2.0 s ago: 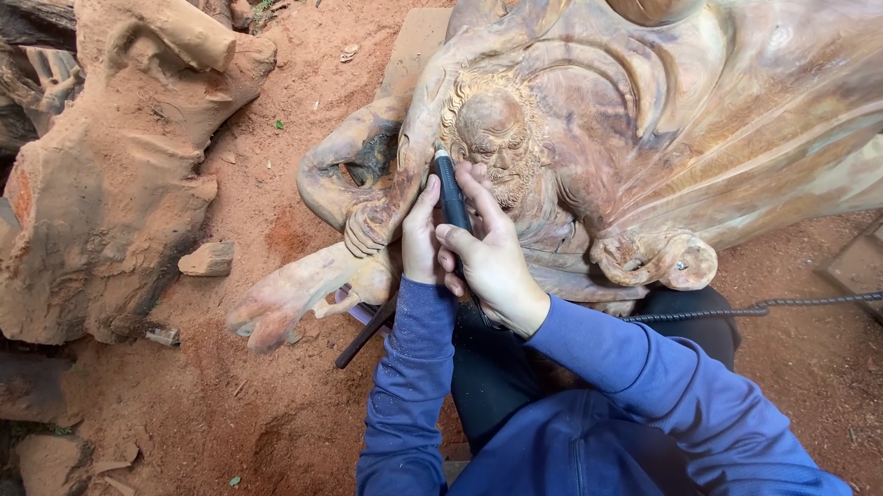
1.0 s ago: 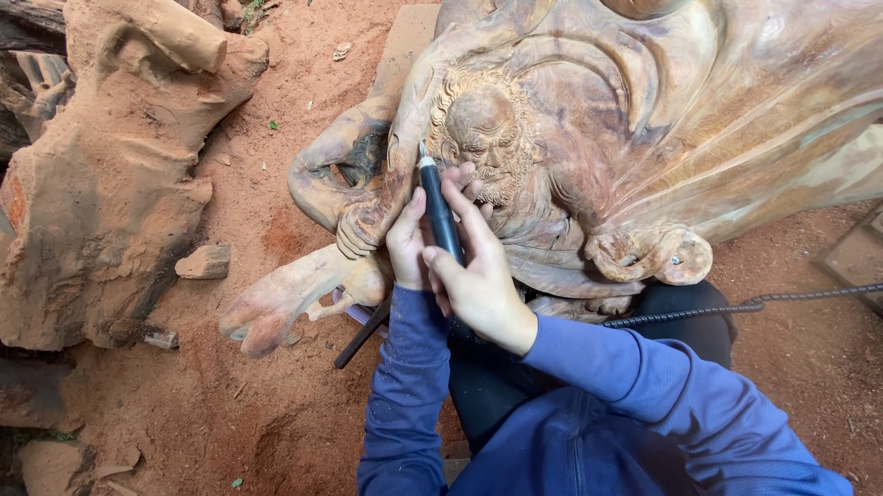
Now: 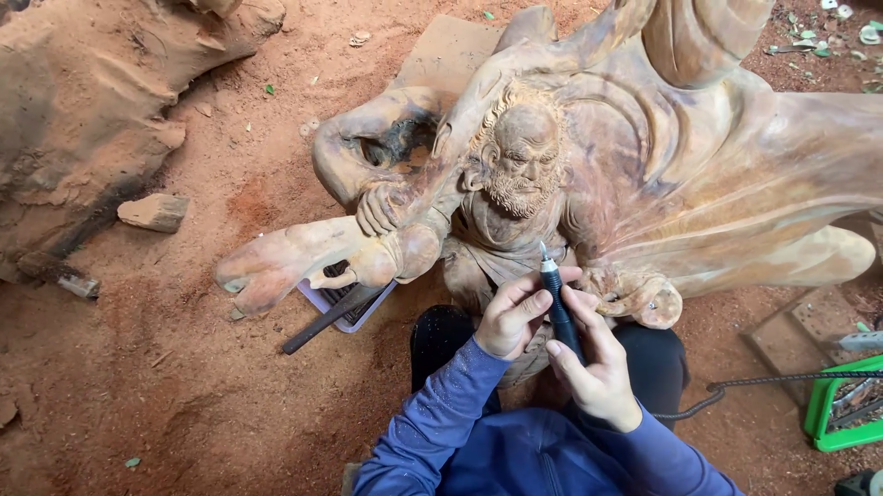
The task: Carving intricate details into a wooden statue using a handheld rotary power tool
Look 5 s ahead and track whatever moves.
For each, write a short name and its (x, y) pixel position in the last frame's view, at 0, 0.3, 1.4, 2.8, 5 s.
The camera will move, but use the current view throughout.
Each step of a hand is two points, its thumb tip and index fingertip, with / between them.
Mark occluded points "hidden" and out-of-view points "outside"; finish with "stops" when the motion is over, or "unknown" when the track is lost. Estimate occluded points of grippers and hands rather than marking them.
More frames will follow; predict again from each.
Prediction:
black handheld rotary carving tool: (560, 310) (548, 301) (546, 309) (558, 313) (652, 278)
left hand: (551, 296)/(577, 274) (539, 286)/(564, 277) (539, 292)/(558, 285) (547, 290)/(561, 289) (542, 306)/(553, 299)
right hand: (553, 345)/(568, 292) (542, 337)/(553, 282) (537, 336)/(555, 289) (551, 342)/(561, 289) (641, 299)/(657, 262)

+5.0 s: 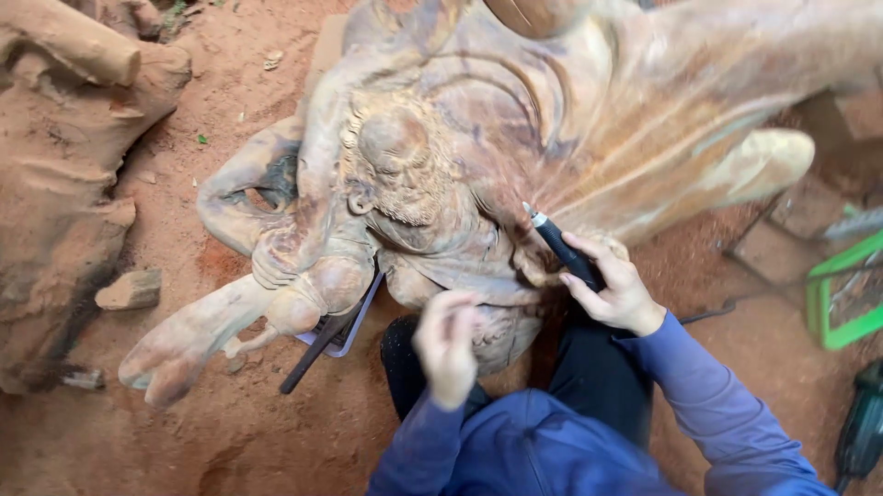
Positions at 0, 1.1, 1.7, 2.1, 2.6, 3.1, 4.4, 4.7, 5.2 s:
black handheld rotary carving tool: (568, 254) (522, 216) (521, 219) (524, 218) (511, 276) (513, 268) (550, 282) (551, 284) (538, 269)
left hand: (458, 317)/(469, 305) (497, 200)/(502, 236) (499, 203)/(502, 239) (501, 203)/(506, 233) (505, 249)/(520, 255) (504, 254)/(516, 260) (541, 256)/(552, 252) (539, 253)/(549, 250) (525, 241)/(533, 235)
right hand: (564, 277)/(568, 237) (525, 235)/(509, 208) (526, 235)/(510, 209) (527, 240)/(512, 208) (513, 300)/(522, 253) (510, 300)/(520, 254) (547, 303)/(548, 255) (545, 300)/(546, 253) (536, 288)/(536, 246)

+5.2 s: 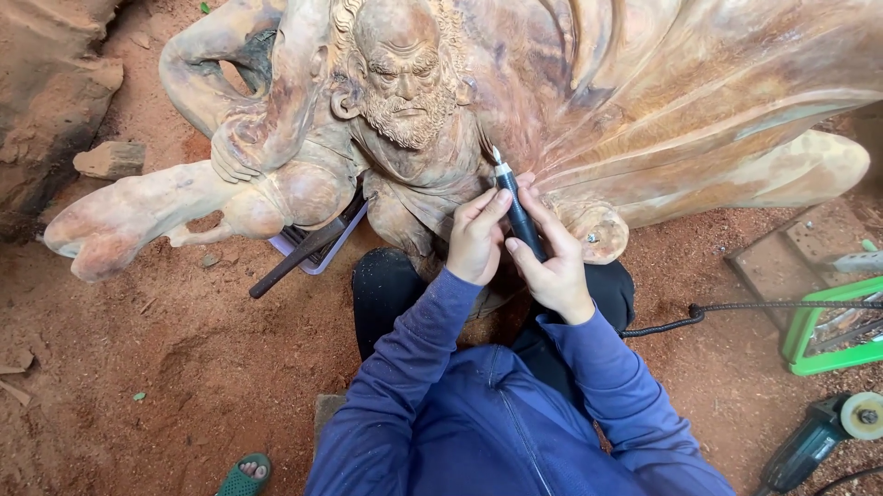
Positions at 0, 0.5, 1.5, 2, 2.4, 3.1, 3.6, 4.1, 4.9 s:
black handheld rotary carving tool: (520, 218) (520, 216) (477, 187) (484, 190) (582, 211) (620, 277) (553, 255) (499, 259) (478, 261)
left hand: (513, 182)/(524, 177) (516, 183)/(527, 177) (469, 159)/(478, 159) (476, 169)/(487, 166) (401, 288)/(395, 273) (356, 357)/(349, 326) (361, 385)/(346, 365) (342, 407)/(331, 396) (308, 318)/(313, 314)
right hand: (514, 239)/(525, 191) (515, 238)/(533, 190) (469, 209)/(481, 165) (479, 211)/(502, 166) (558, 233)/(567, 213) (583, 289)/(598, 269) (519, 275)/(530, 256) (489, 281)/(493, 247) (469, 286)/(484, 234)

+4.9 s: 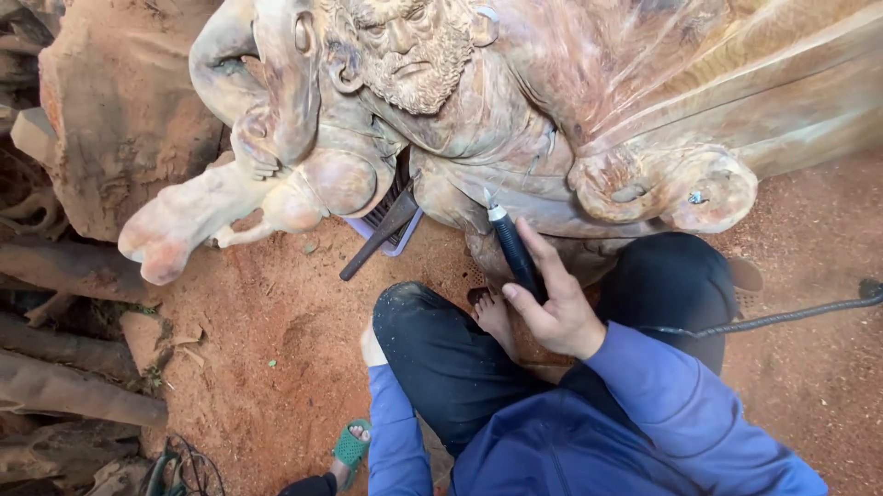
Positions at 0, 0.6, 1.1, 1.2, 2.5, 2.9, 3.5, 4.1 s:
black handheld rotary carving tool: (517, 255) (442, 236) (441, 234) (442, 234) (437, 240) (437, 241) (399, 271) (413, 272)
left hand: (366, 312)/(370, 308) (430, 207)/(449, 200) (430, 208)/(449, 199) (431, 209)/(449, 199) (421, 223)/(441, 207) (424, 226)/(441, 210) (370, 257)/(385, 279) (388, 263)/(400, 283)
right hand: (508, 285)/(521, 221) (428, 263)/(438, 201) (430, 256)/(439, 195) (433, 256)/(441, 195) (438, 261)/(435, 203) (435, 268)/(429, 212) (418, 284)/(404, 241) (428, 284)/(416, 237)

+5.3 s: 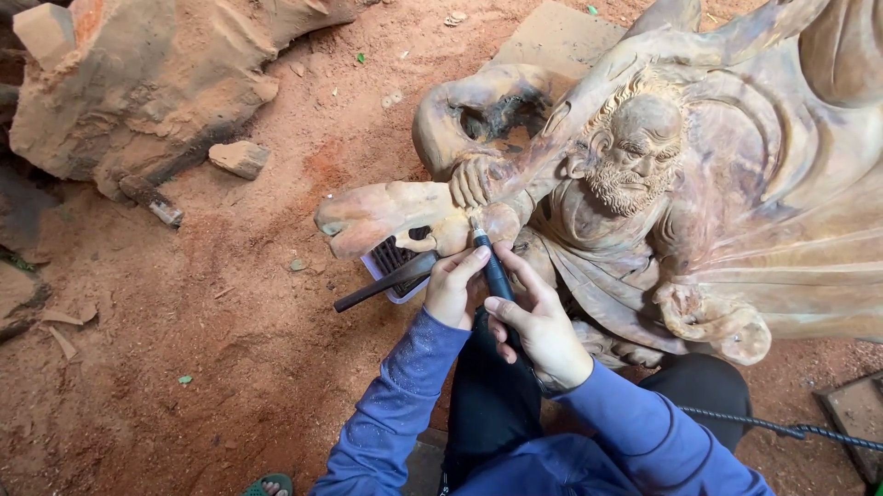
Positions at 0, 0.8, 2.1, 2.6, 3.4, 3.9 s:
black handheld rotary carving tool: (497, 280) (496, 275) (487, 278) (488, 284) (513, 314) (491, 299)
left hand: (498, 249)/(500, 253) (490, 245)/(494, 252) (490, 243)/(496, 249) (489, 250)/(496, 251) (503, 292)/(521, 277) (463, 263)/(480, 246)
right hand: (489, 301)/(495, 246) (488, 294)/(494, 246) (479, 301)/(492, 246) (477, 308)/(493, 253) (504, 340)/(513, 285) (484, 322)/(471, 260)

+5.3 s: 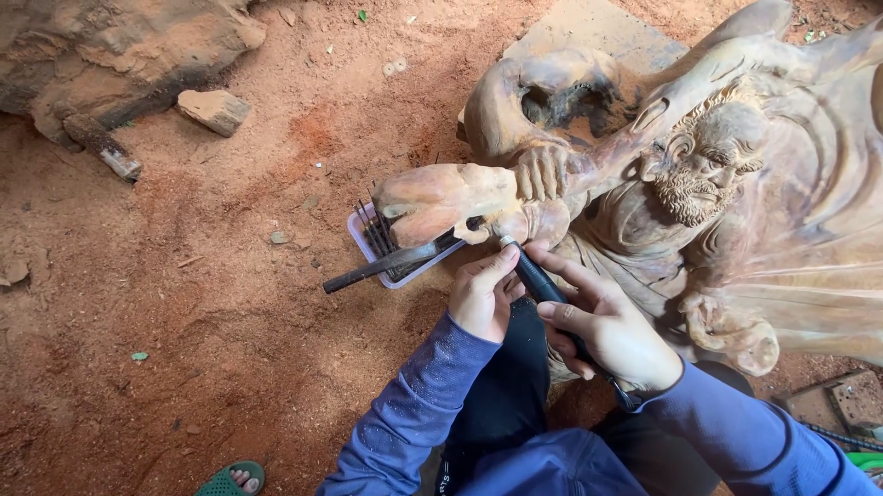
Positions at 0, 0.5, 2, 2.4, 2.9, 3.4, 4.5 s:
black handheld rotary carving tool: (542, 285) (538, 287) (495, 307) (488, 309) (537, 341) (499, 322) (525, 315)
left hand: (525, 238)/(535, 241) (525, 238)/(532, 244) (505, 265)/(506, 279) (499, 271)/(498, 281) (507, 313)/(534, 299) (479, 274)/(503, 268) (500, 270)/(519, 263)
right hand: (541, 305)/(529, 249) (536, 305)/(525, 250) (486, 328)/(508, 277) (475, 332)/(502, 284) (533, 373)/(517, 316) (491, 345)/(490, 283) (520, 334)/(512, 274)

